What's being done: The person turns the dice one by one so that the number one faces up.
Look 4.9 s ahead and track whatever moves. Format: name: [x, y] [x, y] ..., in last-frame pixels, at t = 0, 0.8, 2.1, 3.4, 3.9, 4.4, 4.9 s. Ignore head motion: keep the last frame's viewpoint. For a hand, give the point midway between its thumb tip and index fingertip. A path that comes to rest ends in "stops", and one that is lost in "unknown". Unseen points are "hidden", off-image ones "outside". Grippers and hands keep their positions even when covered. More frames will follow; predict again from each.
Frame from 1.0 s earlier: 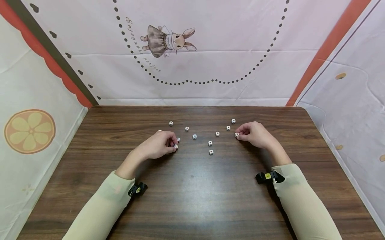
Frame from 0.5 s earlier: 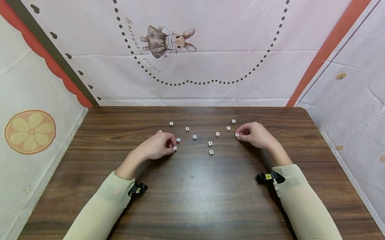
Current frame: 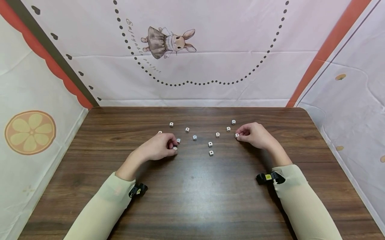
left hand: [173, 149] [173, 149] [172, 151] [178, 143] stops

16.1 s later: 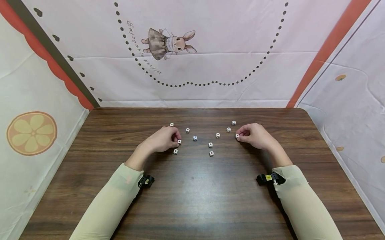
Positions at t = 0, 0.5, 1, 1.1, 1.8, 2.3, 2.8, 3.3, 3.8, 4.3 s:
left hand: [176, 143] [177, 142] [182, 139] [183, 139] [192, 138] [194, 139] [194, 139] [192, 139] [192, 138] [194, 140]

